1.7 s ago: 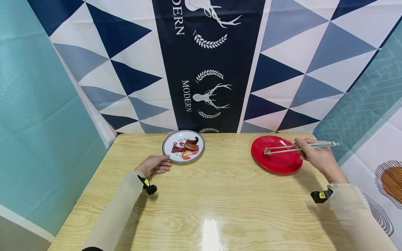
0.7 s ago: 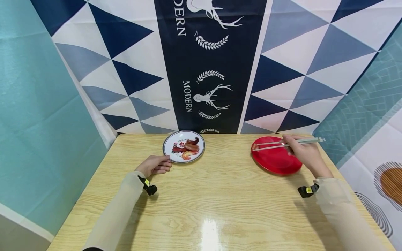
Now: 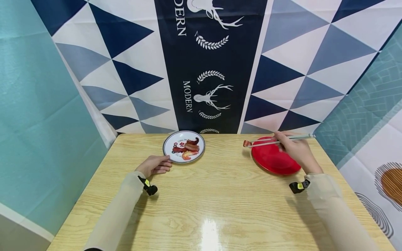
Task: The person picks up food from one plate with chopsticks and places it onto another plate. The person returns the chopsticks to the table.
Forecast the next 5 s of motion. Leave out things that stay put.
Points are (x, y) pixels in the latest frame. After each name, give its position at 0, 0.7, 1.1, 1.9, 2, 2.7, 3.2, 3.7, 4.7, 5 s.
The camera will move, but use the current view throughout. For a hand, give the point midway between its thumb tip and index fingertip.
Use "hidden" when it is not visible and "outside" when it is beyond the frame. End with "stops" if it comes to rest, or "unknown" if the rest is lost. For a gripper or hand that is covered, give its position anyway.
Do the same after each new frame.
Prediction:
pair of pale green chopsticks: (280, 140) (272, 138) (266, 137) (255, 136) (254, 136) (245, 136) (239, 136) (233, 137) (224, 138) (220, 140)
small piece of pork belly: (247, 144) (239, 141) (234, 140) (225, 140) (224, 140) (217, 140) (211, 141) (207, 142) (200, 145) (197, 147)
right hand: (281, 136) (273, 133) (268, 132) (258, 131) (256, 131) (247, 131) (241, 131) (236, 132) (227, 135) (224, 136)

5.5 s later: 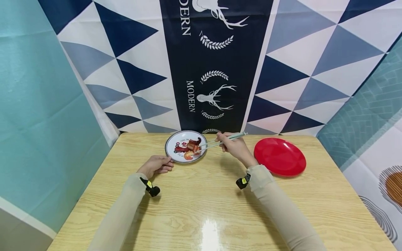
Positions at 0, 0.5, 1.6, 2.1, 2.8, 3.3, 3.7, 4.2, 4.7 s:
pair of pale green chopsticks: (219, 143) (215, 143) (206, 147) (205, 147) (201, 148) (199, 149) (200, 148) (205, 149) (217, 150)
small piece of pork belly: (197, 149) (194, 150) (187, 154) (185, 155) (182, 155) stops
right hand: (223, 138) (220, 138) (211, 143) (209, 143) (204, 144) (202, 145) (203, 145) (210, 143) (221, 145)

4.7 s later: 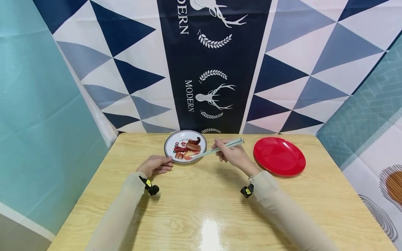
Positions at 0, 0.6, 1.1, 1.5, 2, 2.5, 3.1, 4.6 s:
pair of pale green chopsticks: (216, 150) (247, 152) (268, 160) (268, 164) (270, 165) (265, 170) (252, 179) (233, 189)
right hand: (220, 145) (249, 149) (267, 160) (268, 169) (269, 169) (264, 175) (250, 182) (238, 194)

